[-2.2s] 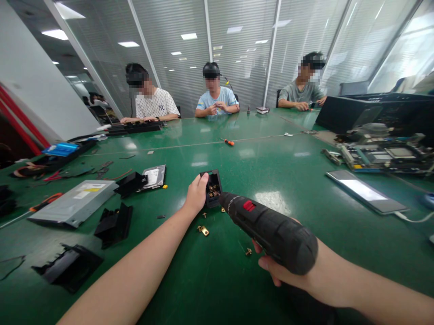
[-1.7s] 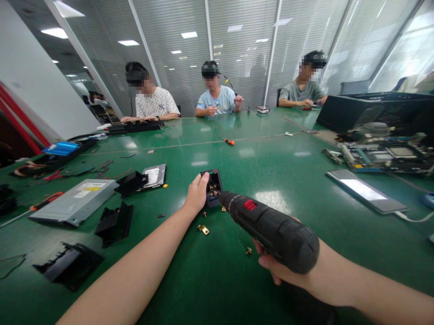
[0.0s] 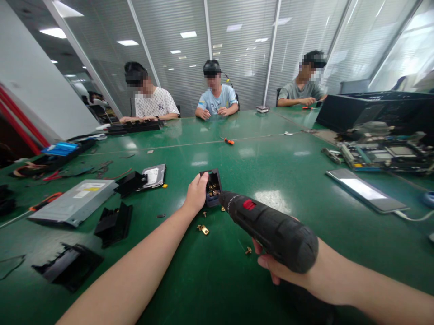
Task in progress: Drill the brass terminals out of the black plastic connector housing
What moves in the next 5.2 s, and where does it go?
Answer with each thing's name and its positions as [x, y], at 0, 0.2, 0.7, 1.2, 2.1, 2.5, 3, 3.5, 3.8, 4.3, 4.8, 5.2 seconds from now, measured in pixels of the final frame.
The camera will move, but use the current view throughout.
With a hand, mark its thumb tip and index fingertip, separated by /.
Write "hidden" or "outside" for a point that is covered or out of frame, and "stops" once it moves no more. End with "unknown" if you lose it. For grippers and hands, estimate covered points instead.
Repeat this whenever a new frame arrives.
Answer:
right hand: [257, 270]/[259, 253] [258, 267]/[259, 254] [260, 271]/[261, 253] [260, 271]/[253, 235] [261, 279]/[253, 237] [262, 275]/[256, 238] [263, 275]/[256, 235] [262, 275]/[258, 245] [265, 274]/[257, 240] [261, 275]/[256, 239] [260, 273]/[257, 242] [261, 272]/[259, 246]

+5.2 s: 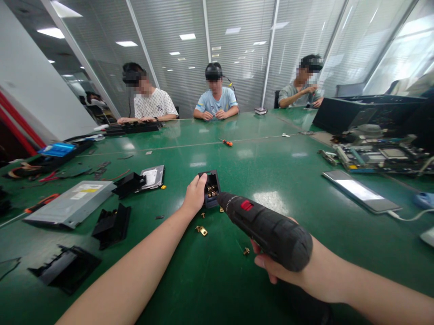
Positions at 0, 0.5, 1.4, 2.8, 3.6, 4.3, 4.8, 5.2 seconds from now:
right hand: [258, 271]/[257, 246] [259, 272]/[256, 247] [251, 276]/[251, 249] [253, 278]/[258, 257] [253, 270]/[251, 245] [252, 272]/[252, 246] [252, 270]/[242, 234] [255, 271]/[246, 241]

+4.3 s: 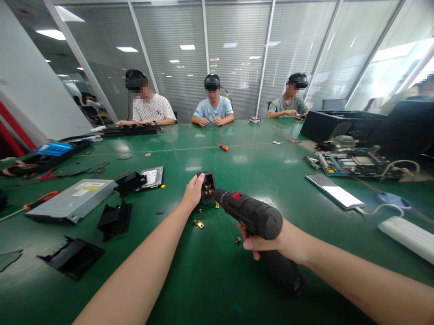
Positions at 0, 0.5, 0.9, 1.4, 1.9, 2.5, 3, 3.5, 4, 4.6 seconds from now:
black cordless drill: [252, 216] [253, 217] [254, 216] [257, 214] [259, 210] [256, 214] stops
right hand: [241, 247]/[242, 231] [241, 247]/[234, 223] [243, 249]/[237, 228] [258, 254]/[238, 231] [266, 247]/[246, 226] [263, 257]/[244, 234] stops

